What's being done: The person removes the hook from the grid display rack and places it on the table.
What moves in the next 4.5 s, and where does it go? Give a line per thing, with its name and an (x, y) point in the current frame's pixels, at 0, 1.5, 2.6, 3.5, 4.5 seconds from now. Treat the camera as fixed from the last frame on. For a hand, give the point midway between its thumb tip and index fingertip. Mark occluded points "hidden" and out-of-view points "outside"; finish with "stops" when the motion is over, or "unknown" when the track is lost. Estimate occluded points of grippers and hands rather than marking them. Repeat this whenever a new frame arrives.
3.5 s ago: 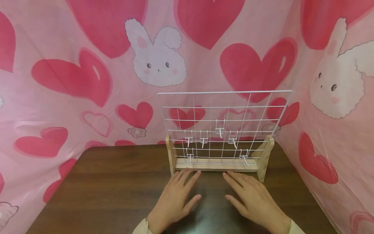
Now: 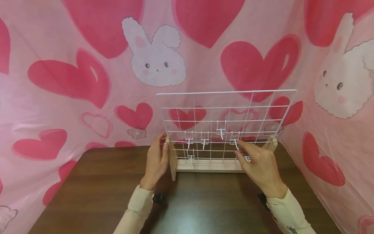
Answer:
white metal hook: (234, 140) (234, 140) (234, 139) (216, 161) (203, 176)
right hand: (238, 148) (237, 149) (239, 150) (220, 173) (212, 184)

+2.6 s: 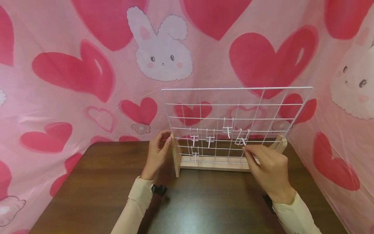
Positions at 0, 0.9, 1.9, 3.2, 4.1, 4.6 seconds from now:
white metal hook: (242, 138) (222, 161) (207, 175) (201, 181) (203, 182) (204, 182)
right hand: (246, 150) (225, 173) (217, 183) (212, 187) (214, 187) (214, 180)

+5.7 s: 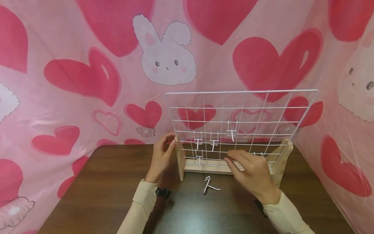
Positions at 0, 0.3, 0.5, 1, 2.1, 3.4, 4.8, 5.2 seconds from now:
white metal hook: (232, 131) (232, 131) (232, 131) (232, 131) (230, 129) (228, 145) (224, 174) (224, 180)
right hand: (227, 158) (231, 152) (235, 148) (232, 140) (232, 139) (235, 160) (234, 184) (234, 189)

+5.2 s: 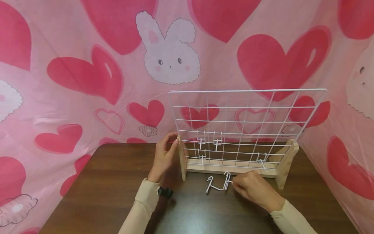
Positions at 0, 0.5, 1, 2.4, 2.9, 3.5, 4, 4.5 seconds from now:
right hand: (238, 189) (237, 190) (237, 188) (240, 189) (234, 180) (226, 163) (218, 151) (214, 149)

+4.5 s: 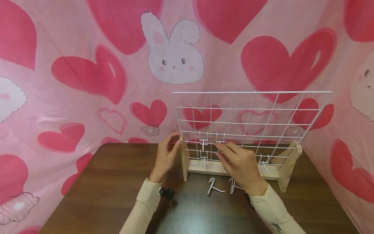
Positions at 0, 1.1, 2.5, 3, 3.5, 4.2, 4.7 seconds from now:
white metal hook: (220, 141) (219, 137) (225, 157) (221, 177) (219, 193) (220, 199) (221, 199)
right hand: (217, 150) (220, 150) (234, 172) (230, 187) (233, 203) stops

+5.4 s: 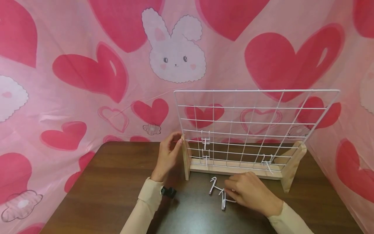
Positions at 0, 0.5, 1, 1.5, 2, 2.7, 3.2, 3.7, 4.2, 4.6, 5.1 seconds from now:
white metal hook: (206, 140) (206, 140) (206, 140) (206, 140) (205, 139) (204, 135) (204, 139) (209, 142) (215, 150) (217, 161) (222, 175)
right hand: (228, 193) (212, 163) (210, 153) (204, 147) (203, 148) (205, 147) (207, 150) (216, 153) (223, 159) (226, 169) (231, 182)

